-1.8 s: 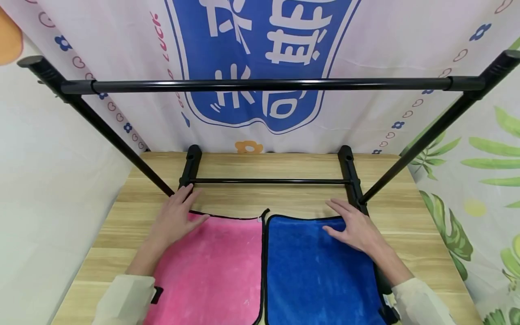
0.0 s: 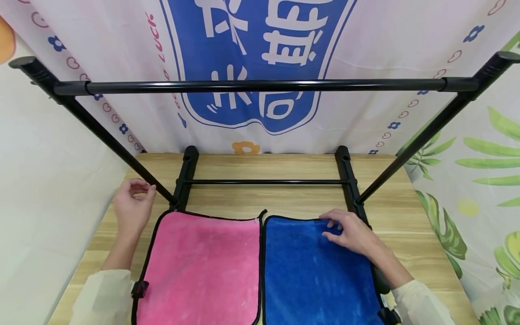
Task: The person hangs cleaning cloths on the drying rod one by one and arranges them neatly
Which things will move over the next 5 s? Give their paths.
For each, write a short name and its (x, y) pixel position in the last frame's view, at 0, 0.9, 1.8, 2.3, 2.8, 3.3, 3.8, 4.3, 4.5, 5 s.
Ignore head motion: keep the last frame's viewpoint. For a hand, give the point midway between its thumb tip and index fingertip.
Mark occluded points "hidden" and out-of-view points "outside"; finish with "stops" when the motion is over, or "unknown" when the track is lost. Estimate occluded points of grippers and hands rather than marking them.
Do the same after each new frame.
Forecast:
left hand: (144, 184) (145, 173) stops
right hand: (313, 226) (307, 247) (304, 253) (304, 254) (304, 254) (304, 254) (305, 250) (305, 244) (305, 243) (304, 238)

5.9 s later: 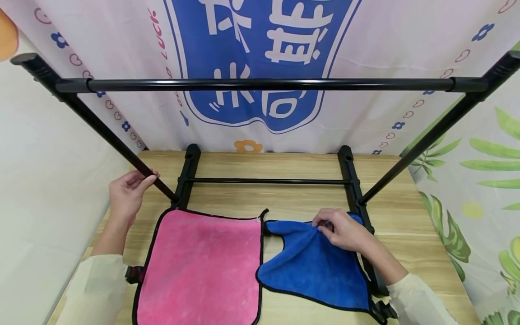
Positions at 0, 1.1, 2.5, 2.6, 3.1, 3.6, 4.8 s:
blue cleaning cloth: (319, 262) (320, 257) (316, 241) (316, 240) (317, 233) (318, 232) (316, 225)
right hand: (308, 228) (309, 227) (311, 217) (311, 216) (311, 212) (313, 209) (319, 198)

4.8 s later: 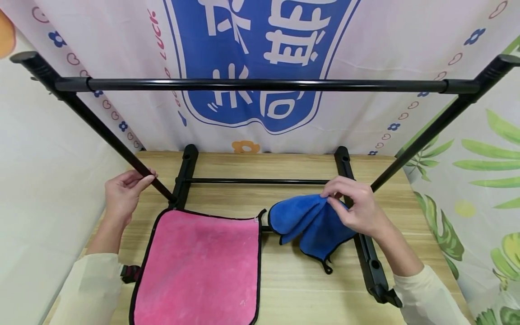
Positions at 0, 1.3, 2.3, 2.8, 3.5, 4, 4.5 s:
blue cleaning cloth: (314, 224) (319, 213) (328, 210) (330, 201) (336, 195) (342, 188) (349, 178)
right hand: (317, 198) (326, 185) (332, 176) (340, 166) (351, 157) (359, 148) (372, 135)

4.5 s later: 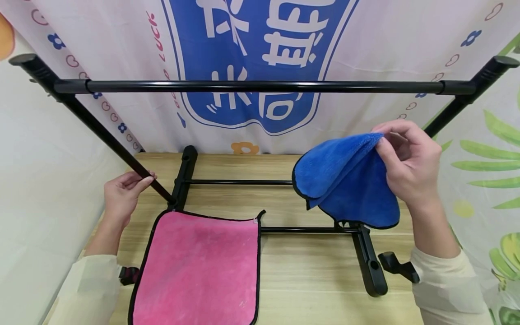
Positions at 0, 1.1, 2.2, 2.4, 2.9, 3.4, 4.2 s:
blue cleaning cloth: (348, 179) (361, 164) (363, 151) (376, 154) (380, 148) (377, 146) (378, 143)
left hand: (147, 176) (147, 176) (146, 182) (145, 184) (167, 184) (204, 170) (261, 149)
right hand: (369, 136) (394, 115) (403, 109) (411, 104) (419, 95) (418, 93) (417, 86)

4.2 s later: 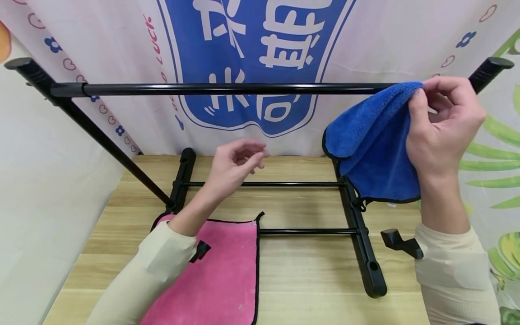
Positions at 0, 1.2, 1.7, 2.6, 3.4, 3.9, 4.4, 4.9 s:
blue cleaning cloth: (375, 144) (376, 148) (369, 154) (356, 158) (359, 154) (366, 152) (375, 147) (384, 138)
left hand: (259, 150) (331, 121) (357, 108) (363, 100) (356, 90) (344, 125) (323, 138) (322, 109)
right hand: (413, 87) (406, 93) (388, 103) (364, 118) (371, 126) (401, 100) (416, 95) (430, 95)

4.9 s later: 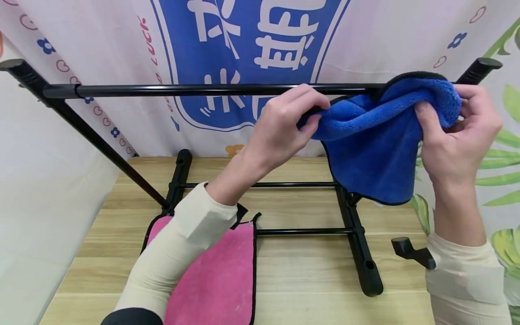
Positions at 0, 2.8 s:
blue cleaning cloth: (377, 137) (372, 105)
left hand: (316, 110) (304, 53)
right hand: (422, 95) (468, 71)

